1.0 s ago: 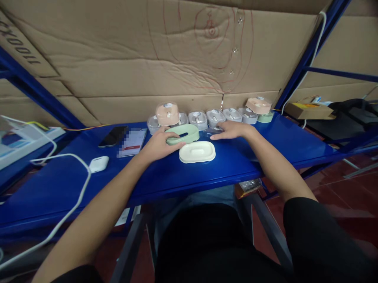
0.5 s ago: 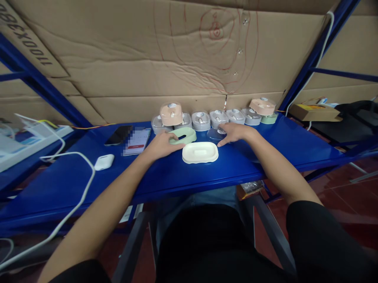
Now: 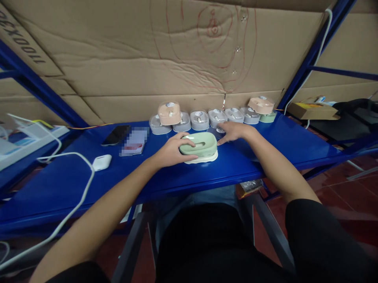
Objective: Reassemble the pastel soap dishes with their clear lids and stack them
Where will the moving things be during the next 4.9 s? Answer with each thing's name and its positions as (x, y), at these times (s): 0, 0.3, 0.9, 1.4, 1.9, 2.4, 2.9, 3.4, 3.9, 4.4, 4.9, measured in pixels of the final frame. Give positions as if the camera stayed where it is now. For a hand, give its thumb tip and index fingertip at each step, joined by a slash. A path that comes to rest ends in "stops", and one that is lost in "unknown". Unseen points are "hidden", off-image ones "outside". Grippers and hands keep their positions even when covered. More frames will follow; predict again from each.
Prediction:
green soap dish: (198, 145) (202, 148) (202, 147) (198, 146) (198, 146) (197, 148) (210, 110) (243, 107) (244, 106) stops
clear soap dish lid: (217, 133) (217, 132) (211, 121) (200, 140) (199, 142) (198, 144) (212, 105) (243, 103) (244, 102) stops
left hand: (197, 157)/(195, 148) (199, 163)/(199, 151) (196, 163)/(197, 134) (198, 161)/(191, 128) (199, 162)/(190, 126) (198, 161)/(192, 130) (188, 140)/(175, 115) (189, 142)/(182, 123) (188, 142)/(183, 125) (178, 135)/(172, 114) (181, 136)/(175, 120)
right hand: (217, 146)/(217, 130) (219, 145)/(217, 130) (207, 136)/(207, 114) (203, 155)/(194, 134) (198, 156)/(191, 134) (202, 162)/(190, 134) (212, 124)/(214, 98) (236, 111)/(247, 102) (236, 106)/(249, 102) (216, 114)/(220, 103) (196, 133)/(198, 123)

